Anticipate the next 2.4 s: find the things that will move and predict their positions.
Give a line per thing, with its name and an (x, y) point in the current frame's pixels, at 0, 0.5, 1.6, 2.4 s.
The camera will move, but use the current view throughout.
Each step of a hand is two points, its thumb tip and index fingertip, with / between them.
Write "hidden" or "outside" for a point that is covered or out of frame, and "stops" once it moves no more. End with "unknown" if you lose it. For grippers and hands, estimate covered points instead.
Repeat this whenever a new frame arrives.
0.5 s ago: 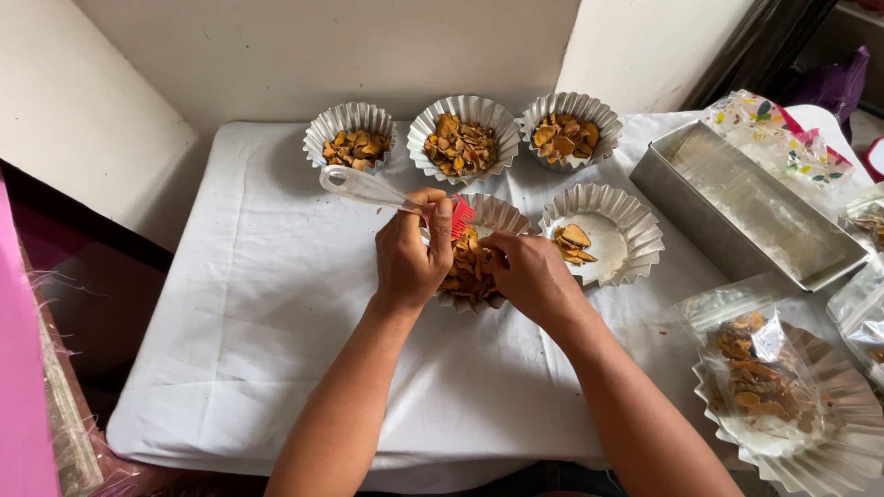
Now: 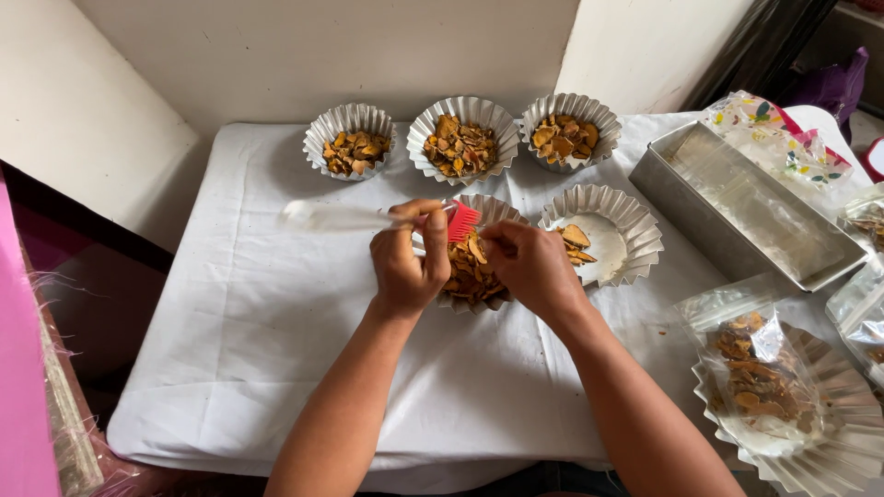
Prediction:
red silicone brush with clear handle: (380, 220) (321, 224) (361, 203) (378, 198)
dried orange-brown root slice: hidden (480, 221) (551, 208) hidden
left hand: (439, 216)/(439, 210) (400, 208)/(406, 205) (418, 200)/(418, 194) (428, 204)/(425, 192)
right hand: (485, 247)/(481, 241) (494, 223)/(486, 209) (553, 216)/(547, 199) (483, 275)/(488, 269)

